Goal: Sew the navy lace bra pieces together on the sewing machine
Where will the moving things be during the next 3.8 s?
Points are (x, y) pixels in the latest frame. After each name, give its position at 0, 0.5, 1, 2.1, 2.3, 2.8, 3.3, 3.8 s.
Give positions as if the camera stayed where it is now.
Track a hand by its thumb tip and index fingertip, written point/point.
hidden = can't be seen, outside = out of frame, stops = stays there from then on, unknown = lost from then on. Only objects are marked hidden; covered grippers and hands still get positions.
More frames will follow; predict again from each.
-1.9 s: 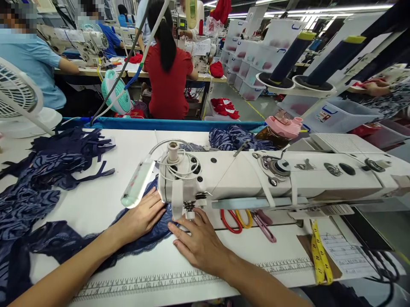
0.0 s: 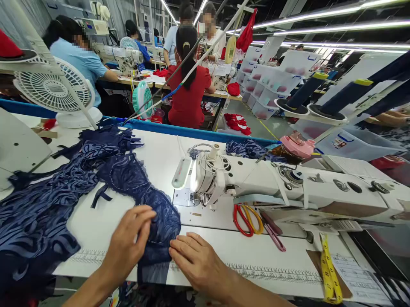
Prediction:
navy lace bra: (147, 203) (146, 194) (158, 175) (158, 172) (158, 171) (159, 170) (157, 168) (153, 171)
left hand: (150, 223)/(156, 210) (176, 226)/(181, 210) (187, 196)/(188, 196) (179, 210)/(190, 205) (179, 209)/(190, 205) (181, 204)/(190, 200) (181, 202)/(190, 199) (171, 171)/(175, 197)
right hand: (178, 260)/(168, 257) (197, 201)/(188, 201) (190, 240)/(188, 231) (197, 219)/(193, 210) (193, 227)/(190, 217) stops

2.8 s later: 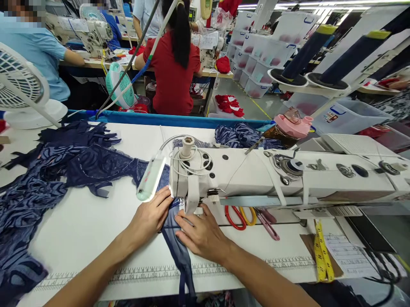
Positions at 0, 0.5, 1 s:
navy lace bra: (135, 171) (132, 169) (125, 174)
left hand: (166, 205)/(175, 199) (164, 204)/(175, 198) (126, 182)/(143, 210)

